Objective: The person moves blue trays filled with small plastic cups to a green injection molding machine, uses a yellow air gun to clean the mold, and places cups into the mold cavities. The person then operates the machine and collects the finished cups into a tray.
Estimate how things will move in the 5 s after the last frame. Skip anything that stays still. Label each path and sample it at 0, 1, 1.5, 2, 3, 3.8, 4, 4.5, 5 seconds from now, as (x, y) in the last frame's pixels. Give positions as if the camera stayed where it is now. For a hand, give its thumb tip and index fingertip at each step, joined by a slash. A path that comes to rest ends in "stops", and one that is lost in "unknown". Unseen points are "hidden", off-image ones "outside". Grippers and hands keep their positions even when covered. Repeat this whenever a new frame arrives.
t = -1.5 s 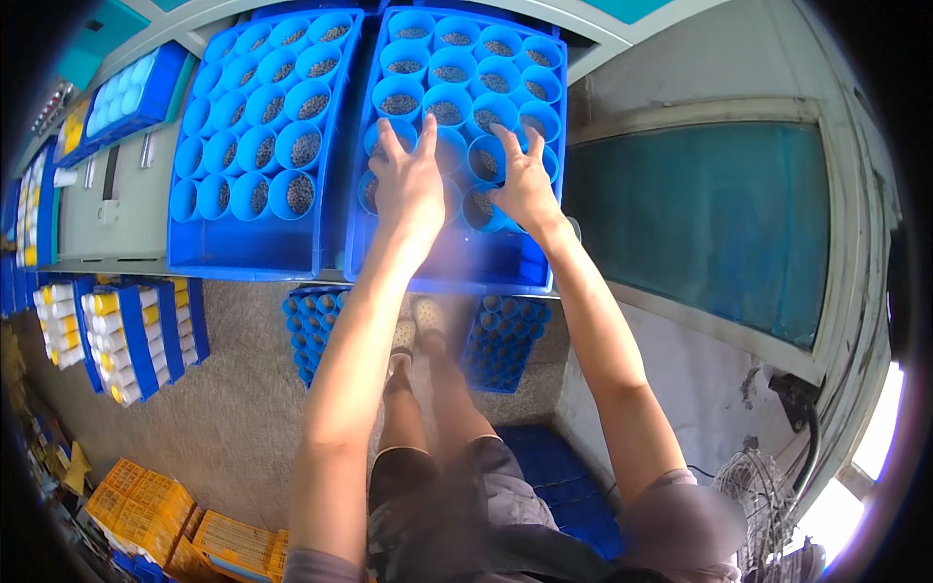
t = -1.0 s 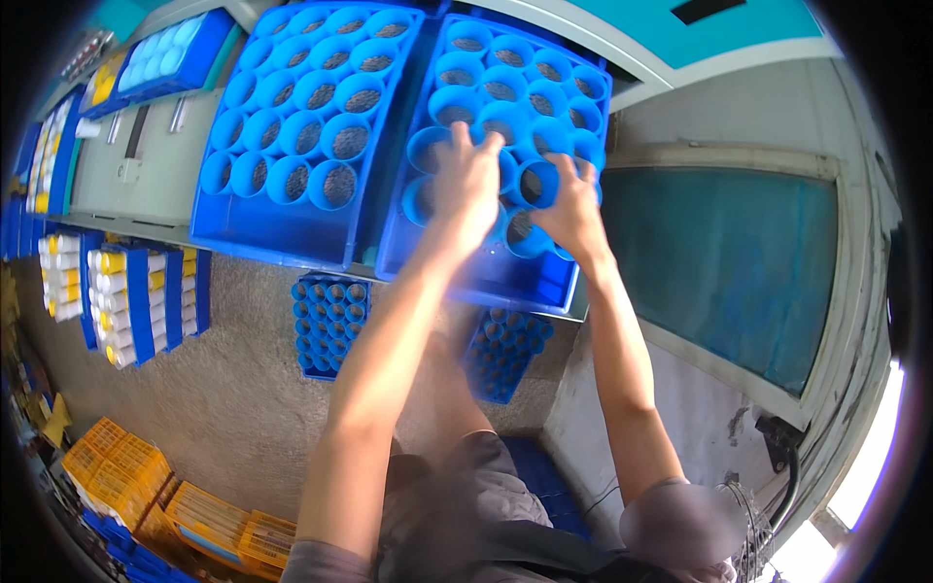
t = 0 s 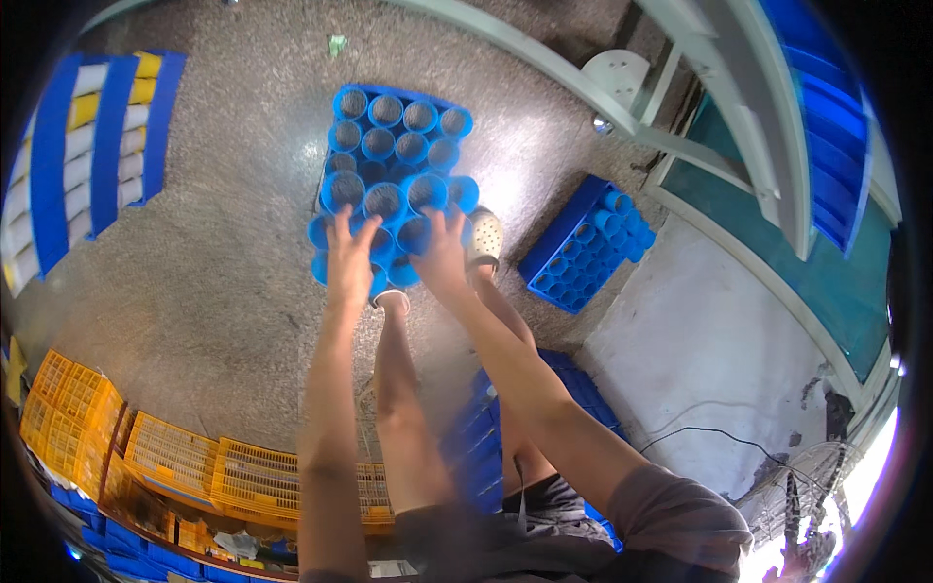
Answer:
bunch of blue cups: hidden hidden hidden hidden hidden hidden hidden (665, 399) (381, 225)
left hand: (357, 252)/(376, 218) (727, 212)/(756, 168) unknown
right hand: (415, 258)/(426, 209) (750, 309)/(761, 289) unknown

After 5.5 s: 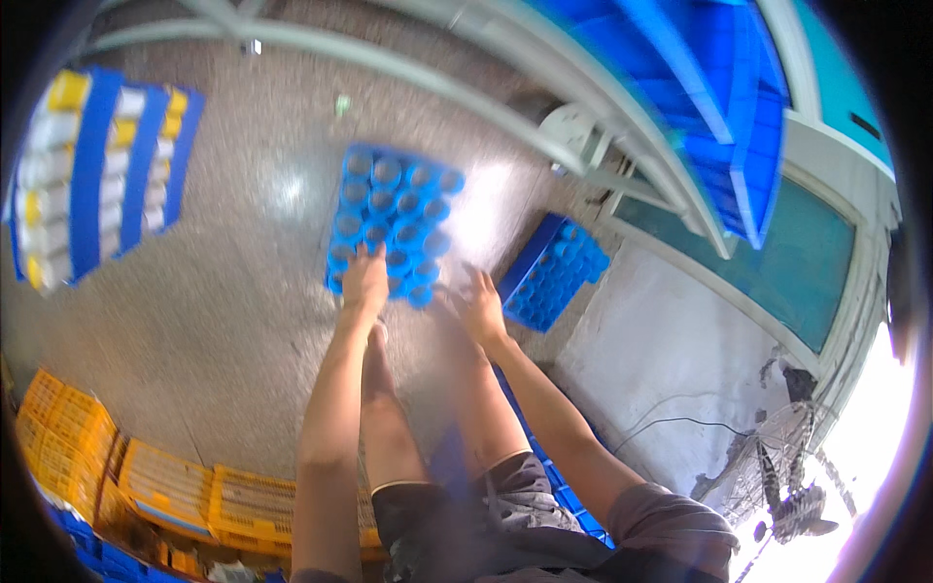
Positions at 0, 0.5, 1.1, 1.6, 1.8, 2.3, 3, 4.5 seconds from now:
small bunch of blue cups: hidden hidden hidden (281, 246) (343, 191) (365, 176) (478, 186) hidden
small bunch of blue cups: outside outside (795, 27) (559, 267) (474, 201) (455, 189) (540, 204) hidden
blue plastic tray: (751, 153) (751, 153) (751, 153) (751, 153) (751, 153) (751, 153) (763, 129) outside
right hand: (449, 295)/(461, 266) (744, 5)/outside (791, 45)/(789, 21) (550, 273)/(551, 248) (466, 217)/(468, 201) (453, 225)/(452, 210) (709, 202)/(699, 198) (650, 457)/(654, 428)

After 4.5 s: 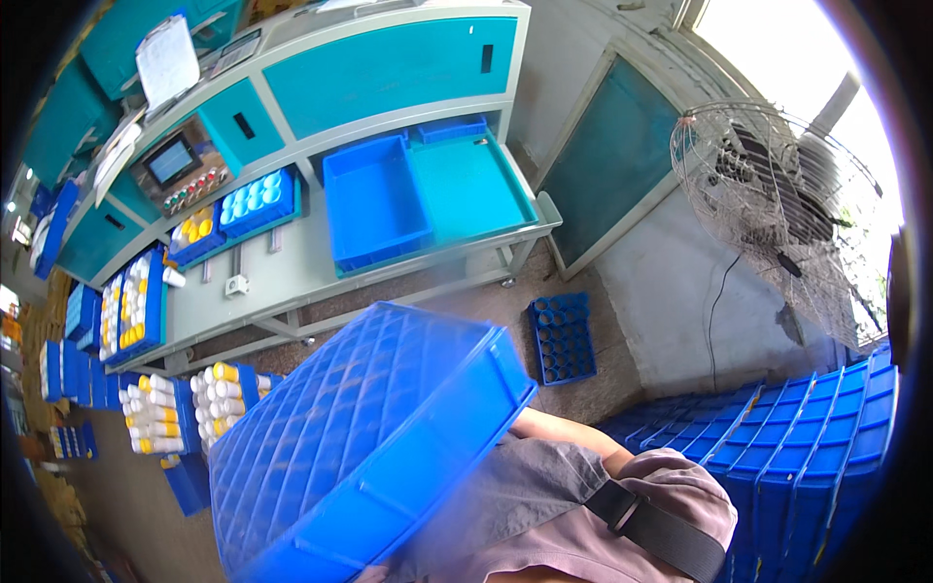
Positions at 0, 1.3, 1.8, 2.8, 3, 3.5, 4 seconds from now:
blue plastic tray: (364, 445) (586, 196) (605, 183) (558, 175) (542, 201) (513, 242) (325, 500)
blue plastic tray: (375, 201) (375, 201) (375, 201) (375, 201) (370, 202) (343, 421) outside
left hand: (411, 385)/(420, 377) (454, 167)/(454, 160) (427, 133)/(422, 135) (436, 286)/(437, 294) (371, 245)/(374, 257) (394, 484)/(389, 472) outside
right hand: (478, 342)/(478, 333) (611, 272)/(612, 273) (611, 262)/(614, 266) (583, 255)/(585, 256) (574, 285)/(573, 286) (559, 313)/(555, 321) (422, 480)/(425, 477)

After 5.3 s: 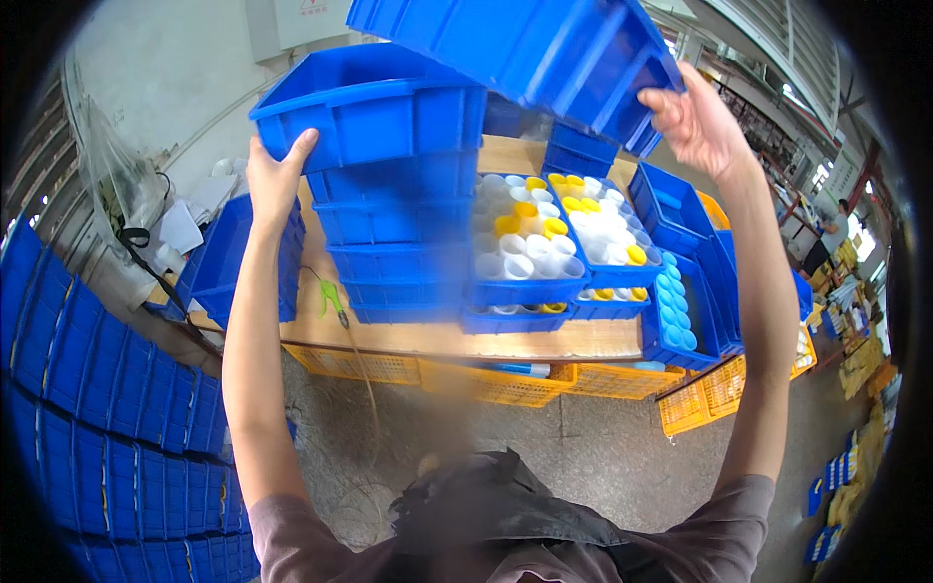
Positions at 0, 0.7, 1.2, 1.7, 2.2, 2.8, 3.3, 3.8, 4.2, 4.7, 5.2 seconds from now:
blue plastic tray: (525, 51) (388, 44) (453, 61) hidden hidden hidden hidden hidden hidden hidden hidden
blue plastic tray: (372, 114) (366, 103) (410, 123) hidden hidden hidden hidden hidden hidden hidden hidden
left hand: (318, 132)/(283, 128) (335, 118)/(312, 120) (282, 132)/(276, 138) (539, 374)/(535, 385) (694, 476)/(691, 472) outside unknown
right hand: (665, 59)/(635, 90) (451, 10)/outside (424, 106)/(434, 89) (610, 536)/(606, 538) outside outside unknown

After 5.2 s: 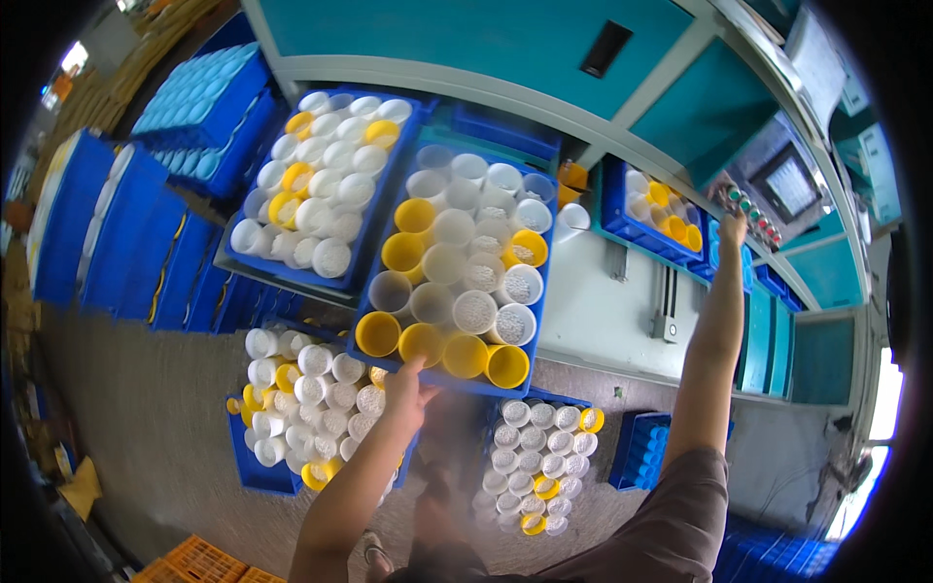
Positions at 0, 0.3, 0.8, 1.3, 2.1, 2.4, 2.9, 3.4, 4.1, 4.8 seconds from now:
blue tray of white and yellow cups: (459, 270) (462, 272) (373, 411) (234, 560) outside outside outside outside outside outside
left hand: (421, 351)/(424, 354) (441, 340)/(438, 346) (374, 466)/(381, 460) outside outside outside outside outside outside outside
right hand: (729, 215)/(738, 206) (721, 223)/(731, 210) (510, 377)/(504, 363) (284, 546)/(285, 526) outside outside unknown

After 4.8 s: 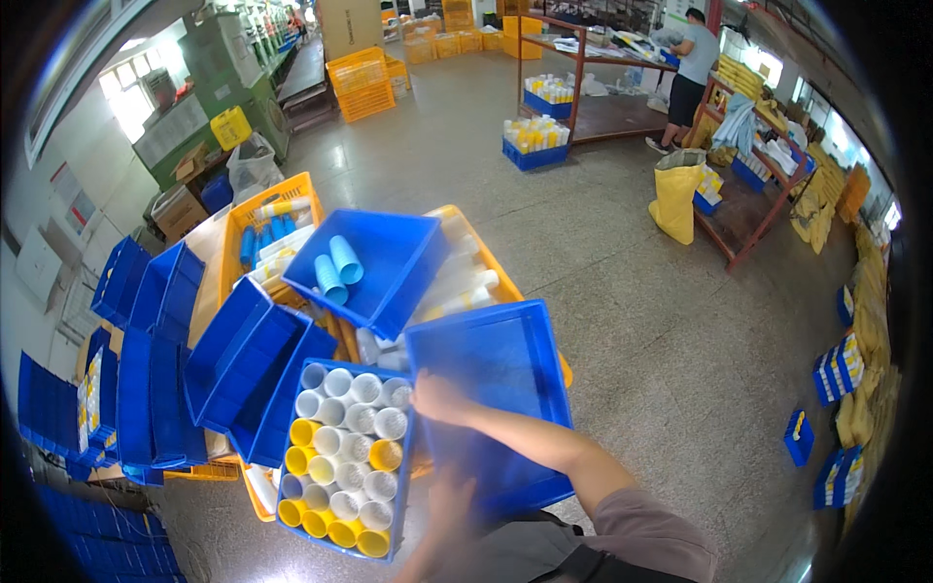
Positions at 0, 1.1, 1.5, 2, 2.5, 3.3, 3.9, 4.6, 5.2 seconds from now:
blue plastic tray: (488, 408) (514, 420) (510, 428) (505, 446) (497, 443) (498, 437) stops
bunch of white cups: (379, 405) (379, 405) (386, 398) (420, 382) (529, 373) (523, 365) stops
bunch of white and yellow cups: (367, 466) (367, 466) (367, 466) (367, 466) (367, 466) (359, 453) (531, 427) (517, 429) (517, 429)
pair of white cups: (360, 510) (360, 510) (360, 510) (360, 510) (360, 510) (360, 510) (360, 510) (359, 498) (520, 494)
left hand: (476, 481)/(454, 460) (459, 487)/(444, 474) (456, 490)/(450, 481) (450, 489)/(441, 474) (446, 485)/(439, 470) (444, 485)/(439, 475) (442, 480)/(436, 468) (450, 472)/(447, 457) (436, 479)/(431, 466)
right hand: (414, 391)/(427, 383) (414, 387)/(423, 380) (395, 409)/(385, 409) (449, 373)/(428, 386) (554, 371)/(538, 374) (381, 447)/(366, 451) (555, 429)/(544, 432) (365, 496)/(369, 495) (543, 490)/(542, 488)

